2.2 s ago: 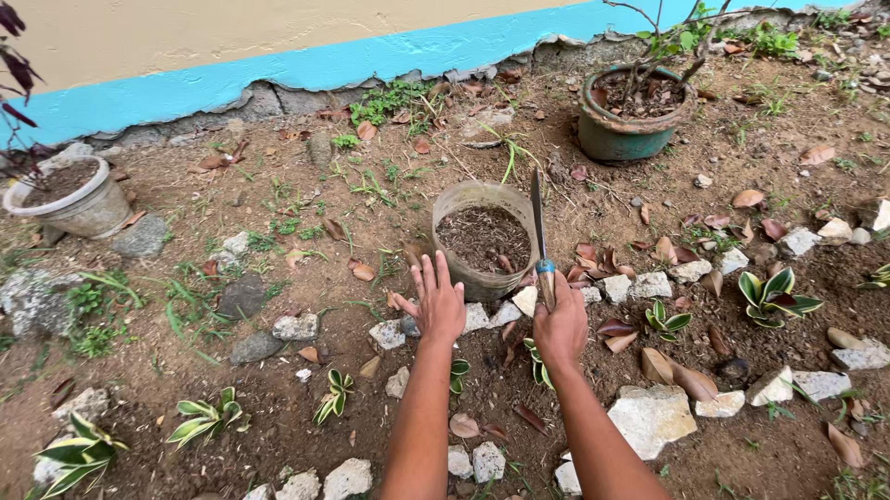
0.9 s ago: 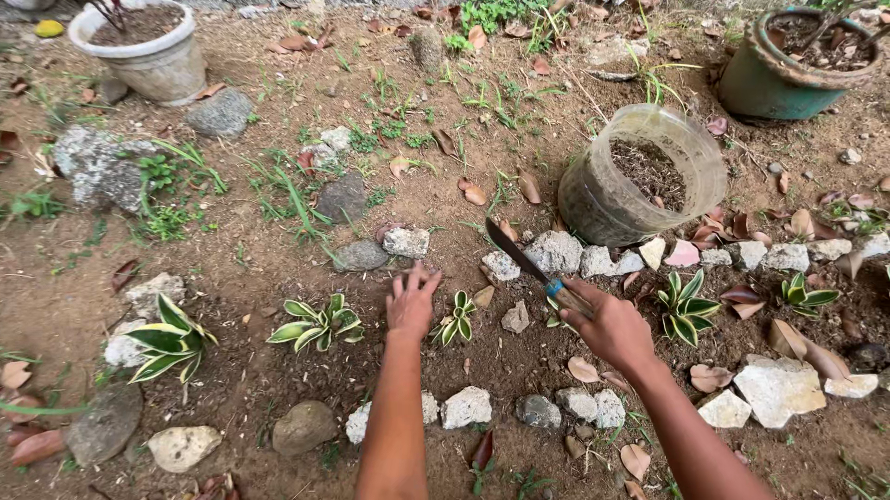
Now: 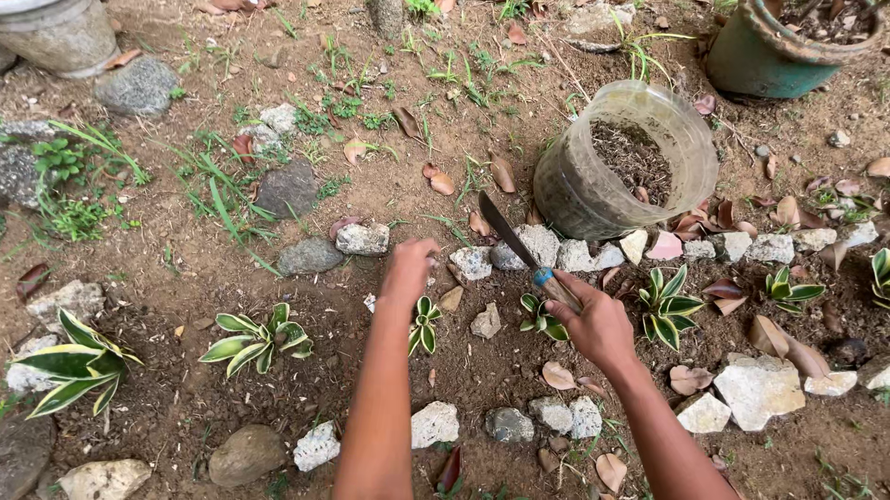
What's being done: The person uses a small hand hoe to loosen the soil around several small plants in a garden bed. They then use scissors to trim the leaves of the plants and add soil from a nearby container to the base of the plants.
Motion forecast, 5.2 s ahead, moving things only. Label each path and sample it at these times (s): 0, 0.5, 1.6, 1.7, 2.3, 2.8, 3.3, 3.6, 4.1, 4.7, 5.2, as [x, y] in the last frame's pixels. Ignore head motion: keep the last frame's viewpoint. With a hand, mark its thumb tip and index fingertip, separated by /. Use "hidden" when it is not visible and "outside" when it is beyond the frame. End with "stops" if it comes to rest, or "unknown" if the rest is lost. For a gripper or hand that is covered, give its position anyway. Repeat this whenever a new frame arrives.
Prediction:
knife with wooden handle and blue collar: [542, 276] [544, 284] [506, 326] [511, 327] [530, 324] [487, 297] [487, 297] [480, 276] [519, 327] [545, 479] [543, 359]
small angular beige stone: [485, 322] [485, 322] [485, 322] [485, 322] [485, 322] [466, 306] [404, 237] [414, 248] stops
left hand: [434, 261]/[436, 252] [427, 252]/[429, 247] [361, 314]/[368, 330] [358, 337]/[360, 341] [344, 492]/[345, 458] [456, 369]/[408, 318] [443, 354]/[382, 317] [384, 291]/[389, 267] [374, 365]/[383, 360] [403, 386]/[386, 363] [402, 329]/[399, 311]
right hand: [547, 305]/[555, 275] [550, 312]/[556, 283] [516, 327]/[512, 305] [518, 330]/[514, 299] [540, 332]/[518, 298] [463, 324]/[470, 292] [406, 257]/[405, 216] [493, 313]/[496, 272] [534, 337]/[536, 309] [533, 423]/[532, 433] [543, 338]/[534, 310]

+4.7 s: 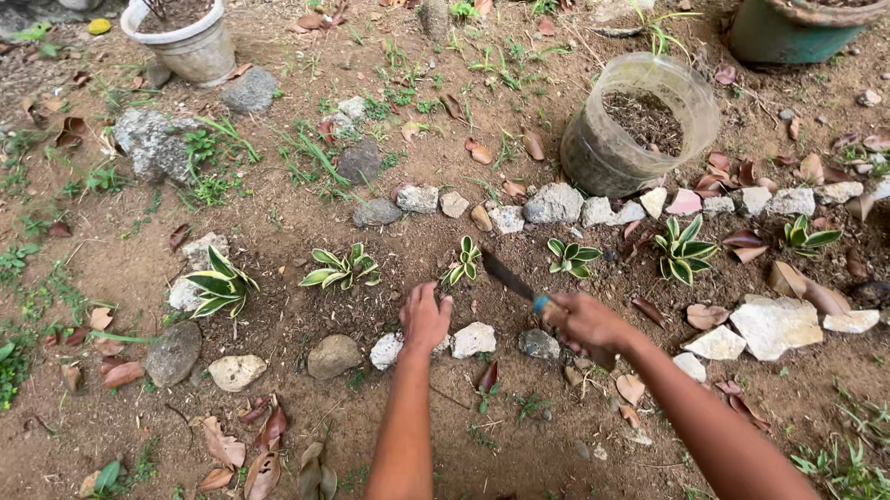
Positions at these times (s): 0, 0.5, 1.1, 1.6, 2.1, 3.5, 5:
knife with wooden handle and blue collar: [541, 303] [548, 241] [541, 251] [555, 251] [557, 283] [553, 304] [564, 284]
left hand: [448, 299]/[435, 284] [448, 255]/[445, 247] [444, 250]/[440, 256] [443, 262]/[442, 262] [443, 280]/[440, 283] [479, 315]/[466, 303] [444, 303]/[432, 290]
right hand: [545, 309]/[545, 322] [556, 253]/[551, 237] [550, 264]/[549, 248] [562, 258]/[563, 247] [560, 287]/[561, 291] [583, 304]/[541, 289] [579, 294]/[580, 277]

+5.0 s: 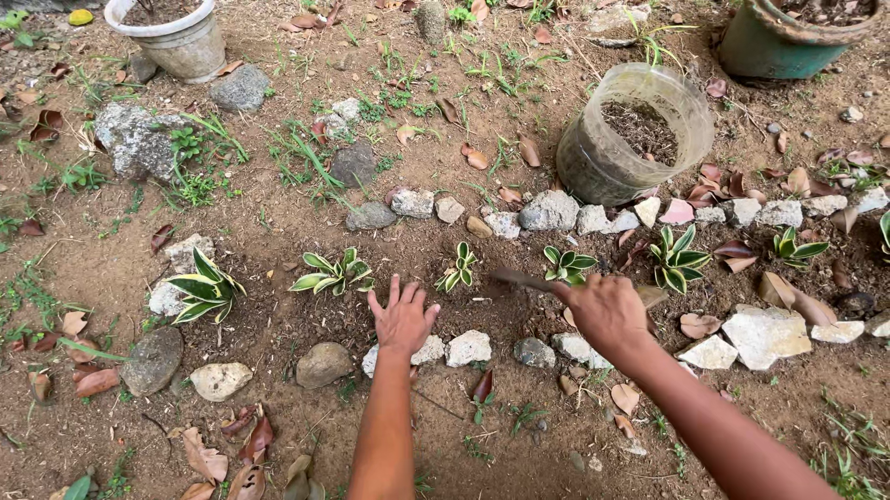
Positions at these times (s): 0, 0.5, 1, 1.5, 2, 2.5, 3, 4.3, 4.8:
knife with wooden handle and blue collar: [559, 289] [556, 322] stops
left hand: [436, 308]/[423, 295] [445, 276]/[436, 248] [551, 253]/[538, 224] [562, 234]/[548, 213] [569, 233]/[556, 216] [597, 213]/[584, 206] [662, 154]/[653, 153] [632, 133]/[633, 116] [423, 255]/[416, 242]
right hand: [575, 299]/[575, 282] [563, 312]/[564, 278] [650, 132]/[641, 130] [621, 153]/[622, 133] [614, 166]/[631, 148] [628, 155]/[628, 150] [705, 103]/[707, 96] [754, 167]/[752, 162] [562, 240]/[560, 236]

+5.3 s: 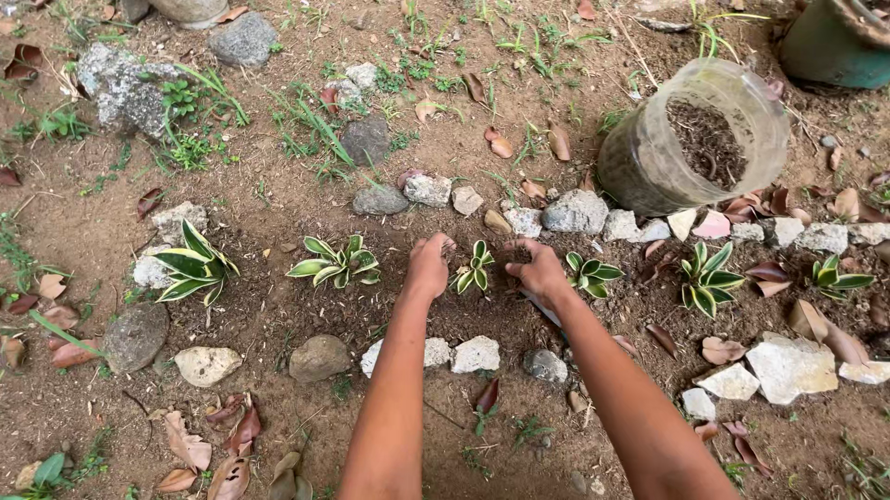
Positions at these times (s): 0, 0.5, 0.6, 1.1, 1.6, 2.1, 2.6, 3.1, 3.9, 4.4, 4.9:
black-handled scissors: hidden hidden hidden hidden hidden hidden hidden hidden hidden [774, 87] [797, 104]
thin brown twig: hidden hidden hidden hidden hidden hidden hidden [435, 295] [540, 225] [555, 232] [559, 249]
left hand: [439, 262]/[450, 243] [443, 233]/[452, 213] [435, 240]/[442, 224] [426, 276]/[433, 269] [435, 264]/[435, 268] [427, 261]/[429, 254] [416, 283]/[418, 266] [421, 281]/[415, 283] [540, 231]/[532, 231] [551, 239]/[543, 241] [552, 253]/[545, 256]
right hand: [507, 264]/[501, 247] [488, 222]/[488, 210] [495, 230]/[501, 225] [498, 276]/[493, 277] [502, 270]/[495, 259] [516, 279]/[508, 265] [549, 327]/[556, 307] [567, 275]/[572, 261] [657, 139]/[667, 103] [730, 103]/[789, 65] [746, 165]/[769, 164]

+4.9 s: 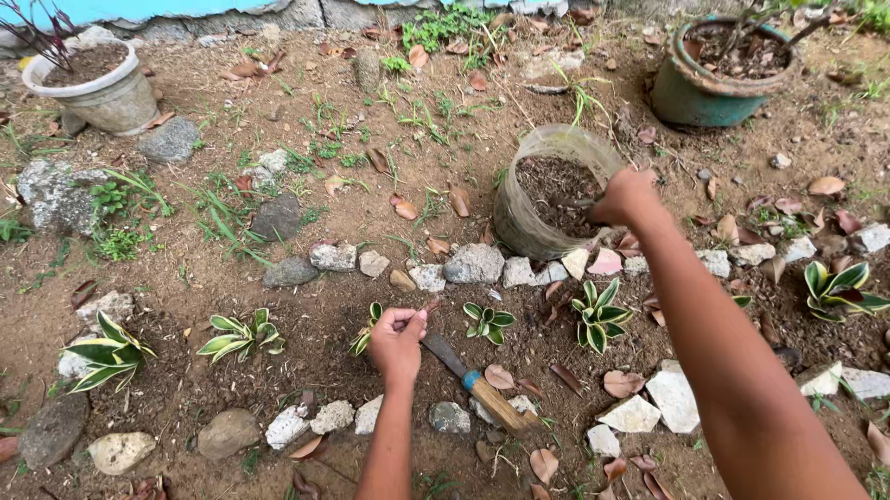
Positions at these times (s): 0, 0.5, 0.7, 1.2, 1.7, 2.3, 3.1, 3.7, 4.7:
black-handled scissors: [595, 160] [610, 177] [519, 277] [425, 387] [418, 377] stops
left hand: [422, 310]/[417, 313] [379, 299]/[379, 296] [379, 315]/[381, 314] [381, 339]/[380, 333] [402, 344]/[401, 341] [397, 343]/[397, 337] [394, 338]/[390, 331] [393, 348]/[390, 338] [389, 336]/[387, 326]
right hand: [595, 211]/[616, 208] [603, 210]/[617, 226] [525, 305]/[520, 310] [424, 417]/[444, 413] [417, 404]/[443, 416] [417, 402]/[445, 415] [416, 401]/[446, 412] [418, 400]/[446, 412] [417, 397]/[441, 407]

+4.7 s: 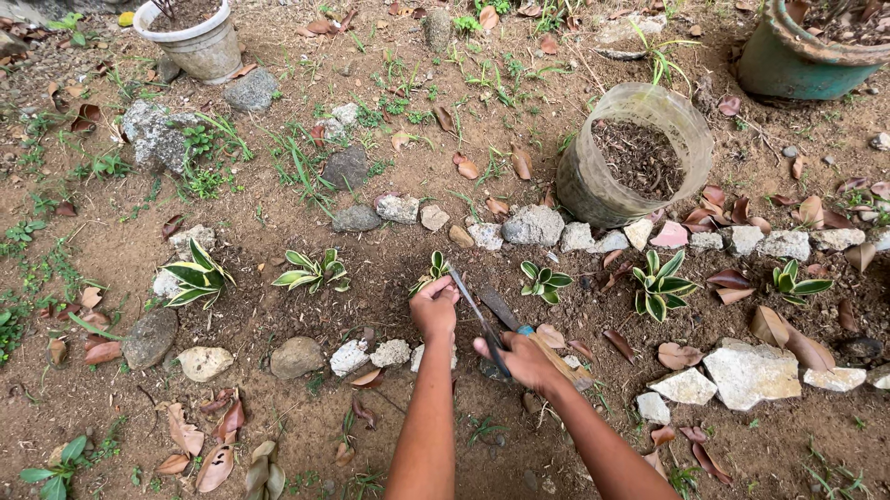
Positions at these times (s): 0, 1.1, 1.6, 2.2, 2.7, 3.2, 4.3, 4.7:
knife with wooden handle and blue collar: [524, 332] [524, 332] [524, 332] [524, 332] [518, 331] [494, 308] [414, 324] [435, 252]
black-handled scissors: [481, 322] [481, 320] [501, 310] [652, 179] [641, 181] stops
left hand: [450, 286]/[449, 277] [456, 280]/[456, 277] [456, 282]/[455, 278] [409, 283]/[407, 274] [389, 301]/[381, 283] [373, 308]/[383, 284] [362, 292]/[363, 278] [378, 271]/[379, 255]
right hand: [477, 341]/[496, 356] [475, 338]/[500, 355] [500, 330]/[507, 341] [648, 174]/[663, 185] [505, 343]/[519, 310] [499, 323]/[497, 300] [416, 325]/[431, 333] [425, 255]/[446, 256]

